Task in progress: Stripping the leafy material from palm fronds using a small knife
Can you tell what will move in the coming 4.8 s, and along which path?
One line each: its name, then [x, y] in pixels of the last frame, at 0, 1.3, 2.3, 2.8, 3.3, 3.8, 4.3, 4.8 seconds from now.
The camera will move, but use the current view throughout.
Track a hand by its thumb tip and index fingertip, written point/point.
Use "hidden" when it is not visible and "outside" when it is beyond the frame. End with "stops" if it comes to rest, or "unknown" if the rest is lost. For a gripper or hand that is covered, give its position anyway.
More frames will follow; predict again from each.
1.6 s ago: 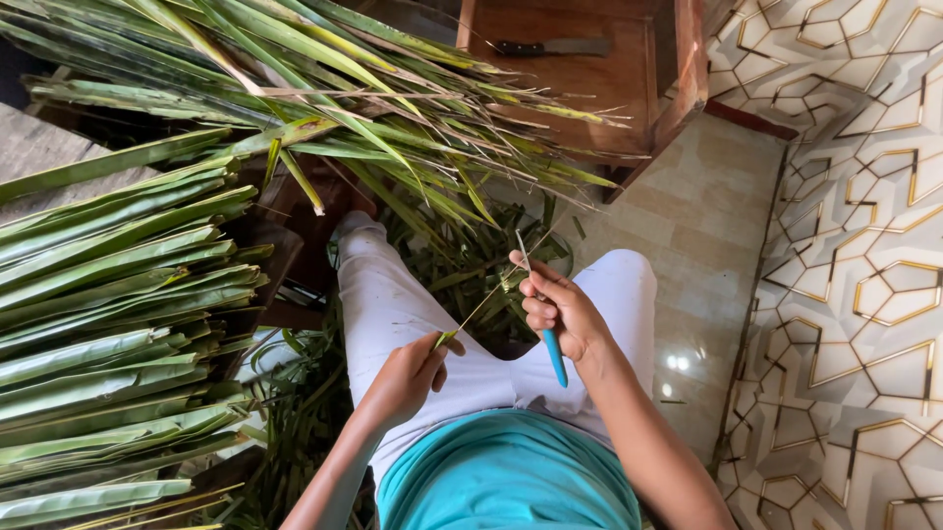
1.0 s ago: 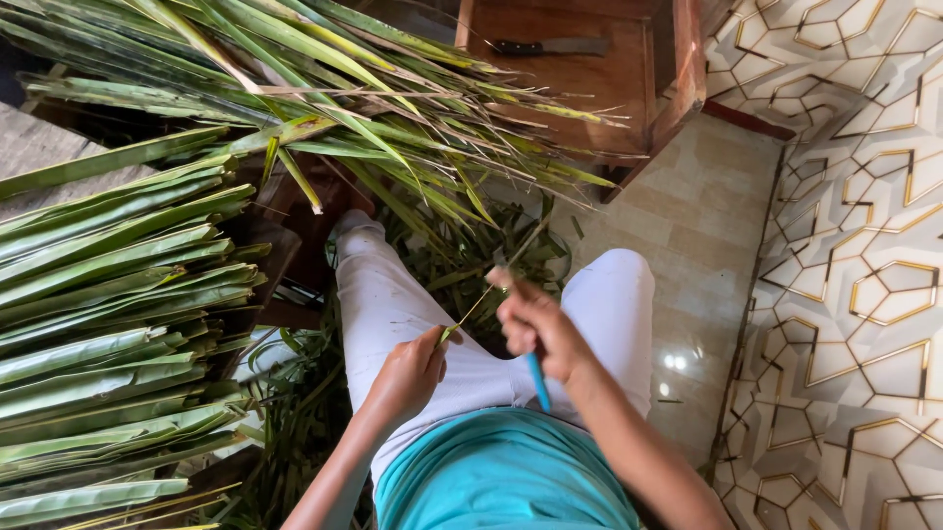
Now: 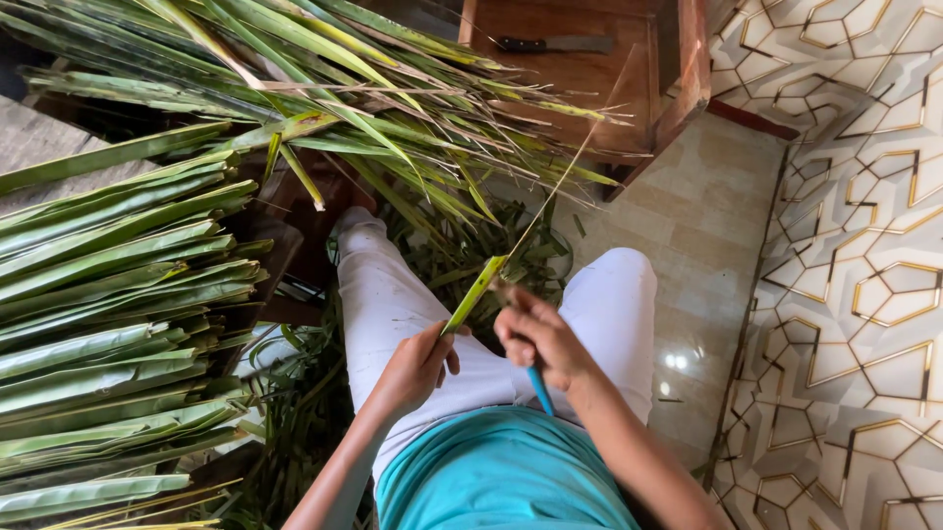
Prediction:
small blue-handled knife: [526, 356] [494, 336] [504, 346] [539, 335] [557, 308] [543, 323] [526, 332] [495, 361]
palm leaflet with thin midrib: [483, 283] [495, 310] [485, 300] [482, 296] [486, 302] [487, 305] [489, 295] [490, 293]
left hand: [447, 339]/[462, 339] [460, 339]/[467, 327] [466, 326]/[468, 335] [444, 343]/[453, 329] [442, 352]/[452, 328] [449, 346]/[460, 358] [460, 349]/[470, 337] [465, 327]/[462, 344]
right hand: [508, 311]/[496, 284] [488, 328]/[489, 340] [493, 322]/[482, 304] [522, 296]/[506, 274] [550, 274]/[537, 246] [532, 290]/[519, 268] [517, 296]/[505, 268] [479, 344]/[469, 313]

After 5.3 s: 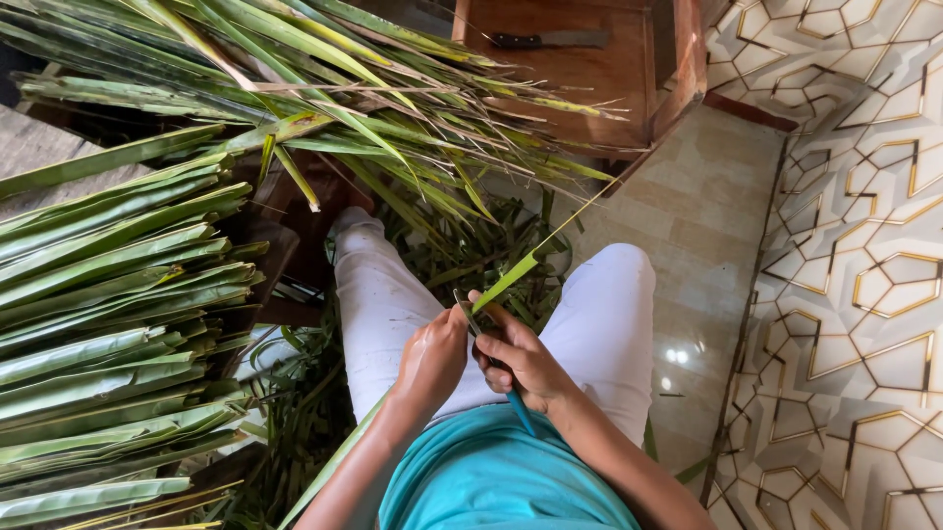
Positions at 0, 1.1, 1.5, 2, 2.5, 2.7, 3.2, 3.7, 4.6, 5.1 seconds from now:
small blue-handled knife: [495, 361] [499, 333] [539, 294] [495, 339] [514, 327] [499, 343] [498, 352] [538, 318] [529, 315] [496, 352]
palm leaflet with thin midrib: [492, 291] [497, 290] [490, 285] [486, 275] [488, 274] [486, 280] [488, 280] [490, 284] [501, 271] [473, 253]
left hand: [460, 330]/[465, 324] [457, 331]/[467, 302] [443, 341]/[454, 316] [460, 311]/[461, 321] [447, 335]/[450, 304] [444, 331]/[450, 298] [451, 334]/[458, 310] [439, 343]/[454, 331] [455, 353]/[461, 331] [465, 321]/[466, 332]
right hand: [476, 335]/[469, 303] [486, 316]/[482, 324] [539, 262]/[535, 252] [479, 312]/[470, 293] [499, 294]/[486, 279] [487, 314]/[474, 292] [483, 323]/[470, 301] [525, 281]/[515, 250] [520, 285]/[511, 263] [477, 328]/[471, 321]

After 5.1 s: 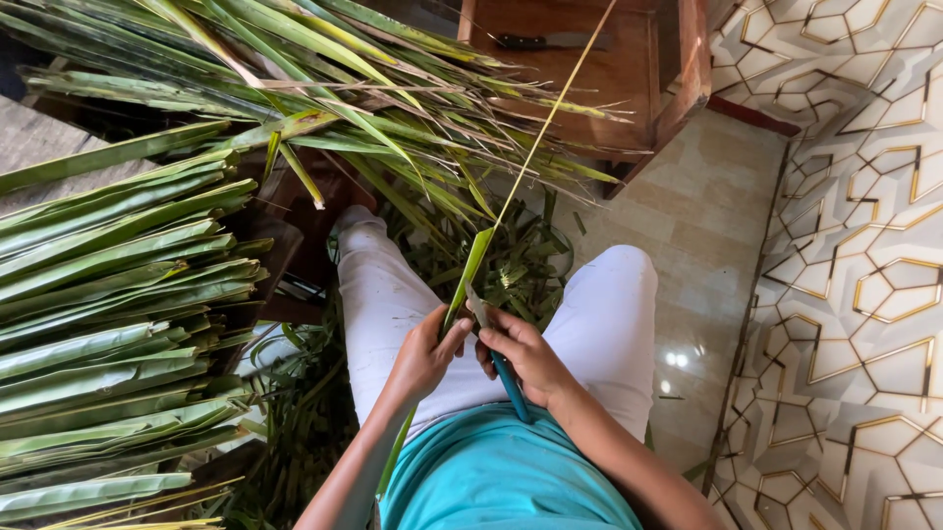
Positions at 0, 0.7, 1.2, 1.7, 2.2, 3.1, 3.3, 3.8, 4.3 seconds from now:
small blue-handled knife: [498, 353] [481, 347] [488, 339] [507, 313] [549, 269] [515, 300] [545, 273] [495, 333] [526, 297]
palm leaflet with thin midrib: [477, 255] [503, 264] [516, 282] [516, 277] [495, 263] [505, 259] [505, 270] [509, 246] [518, 250]
left hand: [468, 322]/[468, 333] [463, 326]/[465, 346] [462, 341]/[467, 339] [457, 342]/[467, 325] [442, 341]/[441, 312] [454, 348]/[454, 308] [439, 363]/[440, 327] [462, 334]/[468, 307] [448, 364]/[463, 344]
right hand: [480, 329]/[474, 322] [478, 344]/[473, 309] [486, 326]/[472, 325] [490, 308]/[503, 333] [543, 255]/[533, 252] [507, 292]/[499, 269] [541, 260]/[538, 252] [487, 325]/[473, 309] [521, 283]/[510, 252]

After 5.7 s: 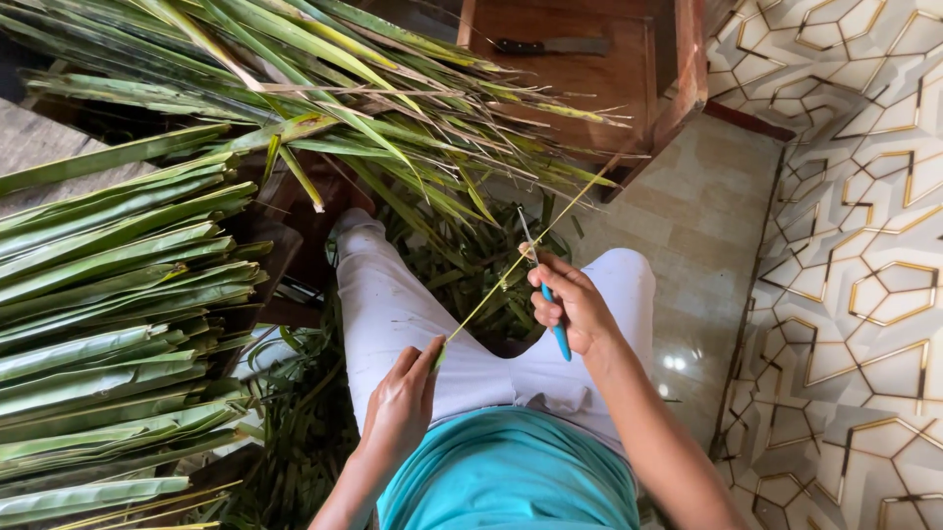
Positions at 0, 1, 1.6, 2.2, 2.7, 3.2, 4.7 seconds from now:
small blue-handled knife: [544, 284] [513, 322] [481, 349] [490, 339] [492, 327] [526, 295] [491, 332]
palm leaflet with thin midrib: [514, 266] [532, 244] [533, 243] [547, 253] [541, 244] [527, 246] [525, 213]
left hand: [434, 373]/[438, 337] [464, 358]/[469, 327] [461, 334]/[467, 326] [466, 342]/[474, 335] [461, 334]/[471, 320] [448, 356]/[454, 319] [466, 332]/[471, 349]
right hand: [542, 270]/[525, 248] [509, 308]/[498, 288] [475, 353]/[471, 316] [481, 327]/[480, 336] [483, 324]/[486, 339] [521, 283]/[516, 267] [482, 331]/[475, 325]

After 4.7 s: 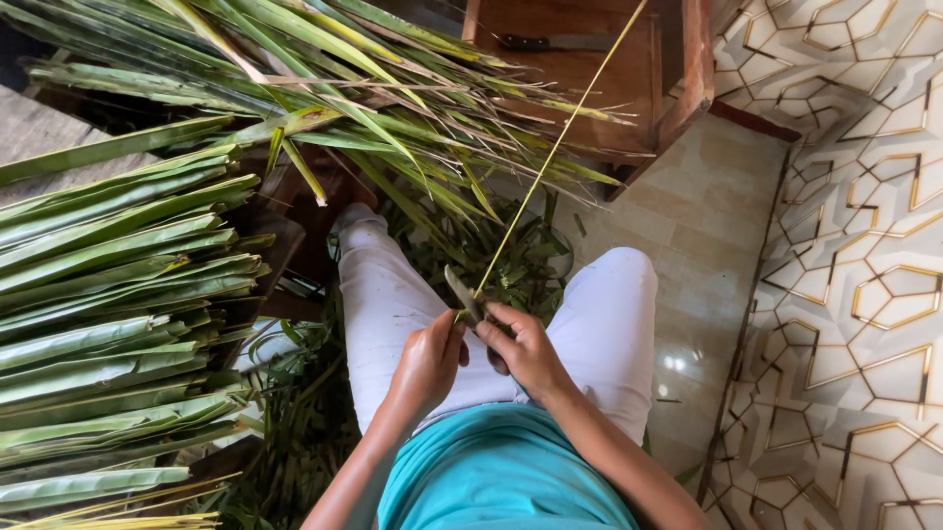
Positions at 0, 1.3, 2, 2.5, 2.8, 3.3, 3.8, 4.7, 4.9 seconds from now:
small blue-handled knife: [488, 325] [499, 318] [499, 324] [491, 335] [520, 302] [481, 341] [477, 339] [482, 334] [483, 334]
palm leaflet with thin midrib: [523, 206] [532, 220] [533, 206] [544, 194] [558, 200] [577, 203] [574, 186] [584, 199] [607, 202]
left hand: [463, 325]/[468, 342] [448, 358]/[446, 310] [451, 359]/[459, 324] [457, 343]/[470, 315] [453, 349]/[468, 337] [458, 329]/[462, 328] [461, 333]/[462, 333] [467, 326]/[464, 342] [465, 325]/[462, 333]
right hand: [478, 325]/[472, 319] [491, 313]/[485, 310] [489, 320]/[480, 304] [482, 323]/[474, 311] [513, 288]/[502, 264] [473, 331]/[465, 307] [469, 330]/[464, 320] [480, 334]/[479, 297] [480, 334]/[477, 298]

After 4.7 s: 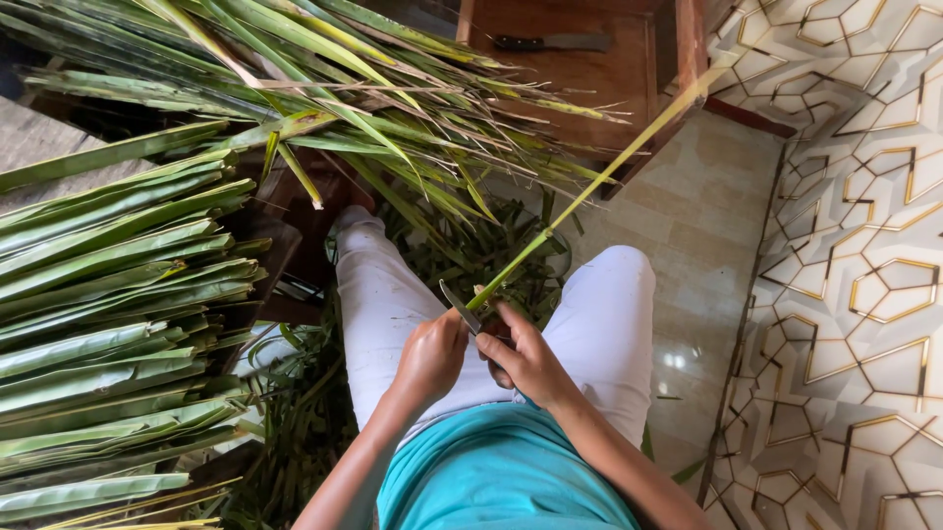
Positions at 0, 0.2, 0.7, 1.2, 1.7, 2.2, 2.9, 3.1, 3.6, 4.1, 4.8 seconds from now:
small blue-handled knife: [480, 334] [482, 334] [485, 324] [489, 309] [544, 260] [480, 328] [487, 321] [489, 323] [483, 336] [538, 271] [478, 325]
palm leaflet with thin midrib: [582, 199] [604, 202] [587, 206] [544, 199] [523, 219] [529, 179] [521, 178] [520, 174] [523, 174] [538, 207] [503, 179]
left hand: [466, 326]/[462, 343] [463, 325]/[461, 334] [469, 325]/[471, 318] [462, 336]/[470, 322] [442, 353]/[453, 340] [456, 324]/[467, 322] [453, 330]/[465, 355] [462, 328]/[468, 353] [455, 333]/[467, 354] [454, 372]/[467, 383] [443, 350]/[446, 327]
right hand: [479, 334]/[477, 297] [479, 334]/[475, 299] [476, 318]/[475, 334] [478, 311]/[480, 324] [539, 245]/[535, 231] [471, 322]/[462, 306] [469, 315]/[467, 320] [479, 318]/[473, 319] [475, 329]/[467, 320] [530, 262]/[524, 229] [467, 323]/[454, 313]

